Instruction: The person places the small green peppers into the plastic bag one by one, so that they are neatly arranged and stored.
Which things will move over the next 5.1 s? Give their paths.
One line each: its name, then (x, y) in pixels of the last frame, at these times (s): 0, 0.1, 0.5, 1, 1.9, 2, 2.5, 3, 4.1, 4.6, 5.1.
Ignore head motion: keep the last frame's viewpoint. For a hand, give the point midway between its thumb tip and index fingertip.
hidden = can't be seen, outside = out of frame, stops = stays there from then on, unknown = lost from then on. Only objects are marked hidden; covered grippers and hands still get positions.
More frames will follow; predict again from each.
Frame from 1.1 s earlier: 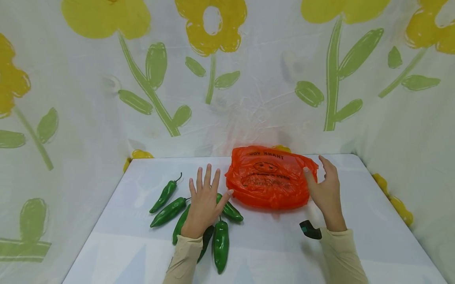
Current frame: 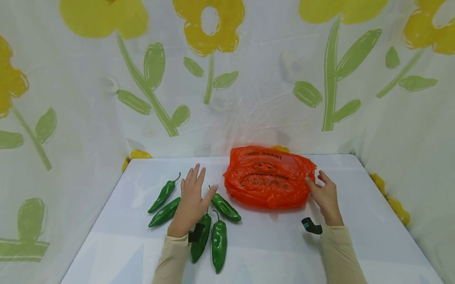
small green pepper: (164, 195) (164, 195) (164, 195) (164, 195) (164, 195) (164, 195) (165, 196) (167, 197) (165, 194) (169, 191) (176, 188)
left hand: (209, 178) (205, 177) (184, 172) (169, 176) (155, 185) (155, 187) (155, 196) (157, 198) (157, 196) (161, 192) (168, 189)
right hand: (315, 174) (314, 175) (311, 176) (307, 178) (304, 179) stops

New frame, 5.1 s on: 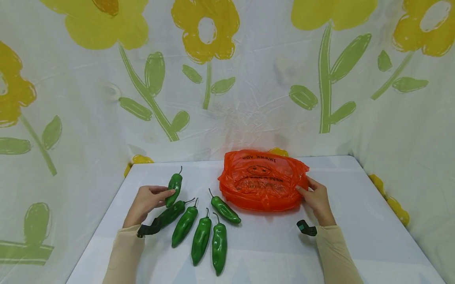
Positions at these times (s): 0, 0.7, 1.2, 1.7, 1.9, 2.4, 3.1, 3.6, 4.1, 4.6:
small green pepper: (173, 189) (185, 185) (195, 182) (208, 178) (213, 176) (227, 173) (244, 174) (254, 176) (265, 177) (273, 179)
left hand: (168, 192) (181, 186) (191, 182) (203, 179) (209, 177) (224, 174) (242, 174) (252, 176) (263, 177) (272, 181)

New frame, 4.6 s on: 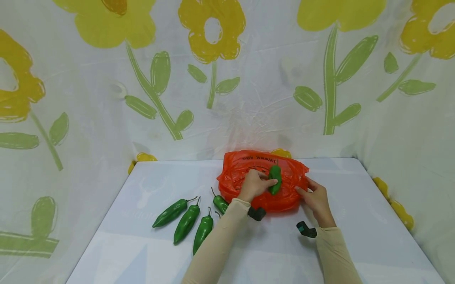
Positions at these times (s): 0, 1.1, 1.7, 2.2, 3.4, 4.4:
small green pepper: (274, 180) (282, 182) stops
left hand: (274, 182) (280, 185) (280, 186) (282, 187) (282, 188) (277, 178)

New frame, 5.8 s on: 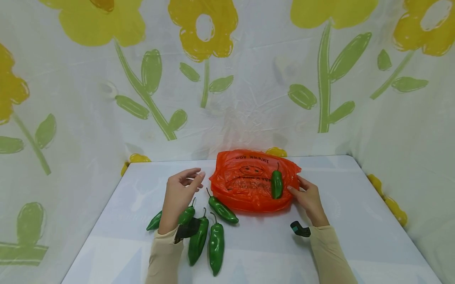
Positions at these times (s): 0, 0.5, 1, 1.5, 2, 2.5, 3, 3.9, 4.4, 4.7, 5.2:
small green pepper: (158, 220) (158, 220) (158, 220) (158, 220) (158, 220) (158, 220) (158, 220) (167, 213) (168, 211) (169, 206) (169, 206)
left hand: (202, 172) (184, 174) (172, 176) (167, 177) (165, 179) (166, 184) (167, 193) (165, 206) (167, 208) (166, 203) (165, 208)

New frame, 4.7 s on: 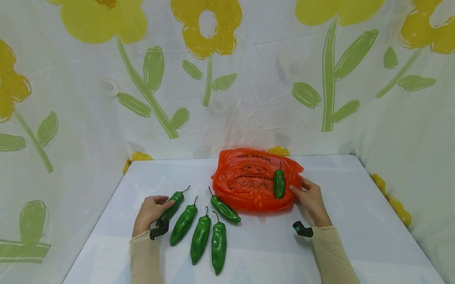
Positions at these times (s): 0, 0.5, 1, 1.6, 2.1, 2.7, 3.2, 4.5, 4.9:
small green pepper: (172, 206) (172, 206) (172, 203) (173, 200) (176, 197) (181, 192) (188, 189) (208, 182) (214, 180)
left hand: (168, 201) (167, 207) (167, 203) (169, 201) (171, 197) (176, 192) (183, 186) (203, 178) (209, 176)

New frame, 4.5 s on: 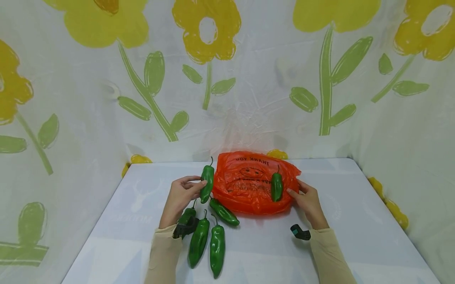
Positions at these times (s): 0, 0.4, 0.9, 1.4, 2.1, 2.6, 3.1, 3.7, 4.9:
small green pepper: (207, 184) (212, 182) (217, 180) (223, 178) (232, 177) (241, 178) (248, 179) (254, 181) (265, 185)
left hand: (202, 180) (208, 178) (212, 176) (219, 176) (229, 174) (237, 176) (244, 177) (251, 179) (262, 183)

